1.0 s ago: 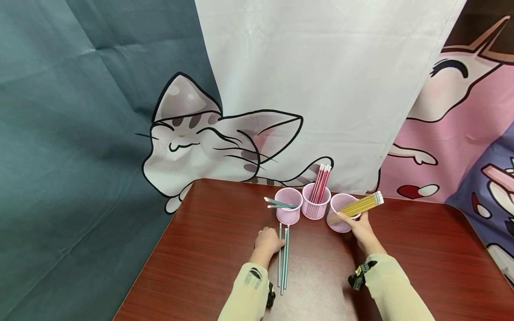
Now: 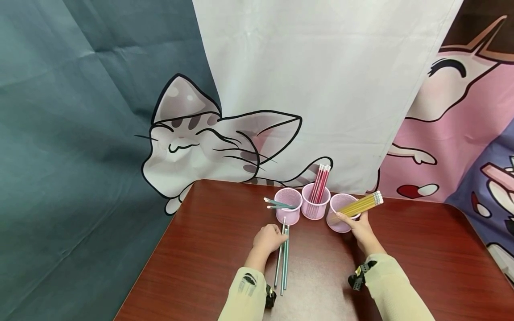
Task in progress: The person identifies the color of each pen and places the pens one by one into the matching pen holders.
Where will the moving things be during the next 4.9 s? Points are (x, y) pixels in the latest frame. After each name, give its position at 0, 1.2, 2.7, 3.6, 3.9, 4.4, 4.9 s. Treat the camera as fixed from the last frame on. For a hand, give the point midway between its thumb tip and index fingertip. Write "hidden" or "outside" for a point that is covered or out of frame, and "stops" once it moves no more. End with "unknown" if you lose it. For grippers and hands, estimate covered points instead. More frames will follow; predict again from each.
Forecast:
teal pencil: (279, 252) (284, 227) (275, 201) (281, 206) stops
left hand: (281, 240) (286, 218) (269, 197) (280, 206) (281, 209) (280, 214) (285, 247)

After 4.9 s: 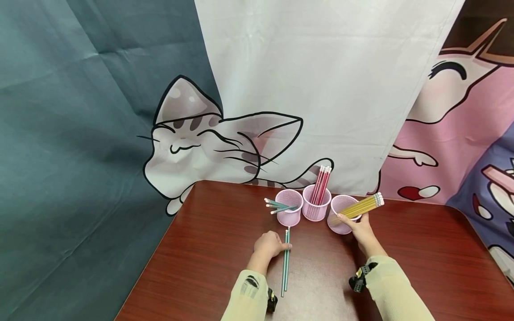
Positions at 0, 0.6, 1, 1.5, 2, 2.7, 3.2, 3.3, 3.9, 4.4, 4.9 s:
teal pencil: (284, 263) (284, 263) (284, 263) (285, 263) (280, 263) (279, 261) (278, 261) (278, 259) (280, 235) (278, 222) (277, 214)
left hand: (285, 248) (286, 254) (285, 254) (285, 252) (283, 254) (280, 252) (280, 250) (281, 249) (286, 235) (282, 220) (279, 210)

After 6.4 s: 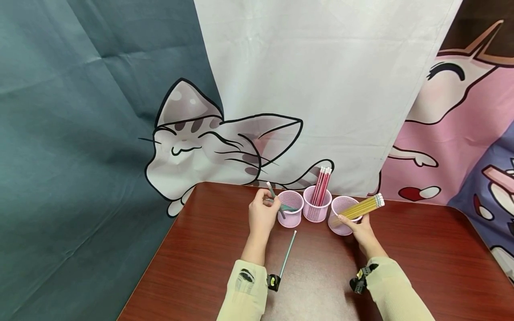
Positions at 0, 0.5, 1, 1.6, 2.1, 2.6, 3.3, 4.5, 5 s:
teal pencil: (285, 259) (285, 259) (285, 259) (285, 259) (285, 259) (285, 259) (285, 261) (290, 245) (291, 230)
left hand: (274, 199) (272, 196) (272, 199) (272, 204) (276, 207) (285, 241) (287, 255) (291, 235) (289, 223)

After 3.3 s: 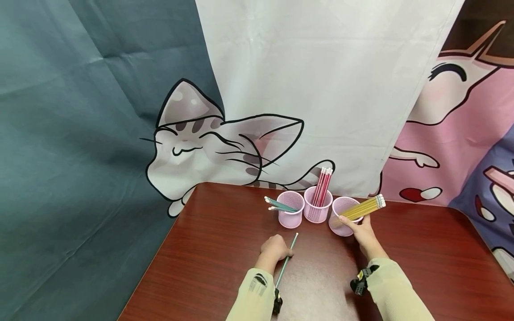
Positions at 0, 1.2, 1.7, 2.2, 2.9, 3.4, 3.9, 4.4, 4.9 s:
teal pencil: (286, 261) (290, 246) (292, 230) (289, 220) (282, 209) (275, 205) (278, 206) stops
left hand: (288, 255) (292, 235) (290, 223) (286, 216) (279, 206) (272, 203) (273, 205) (280, 210) (281, 213)

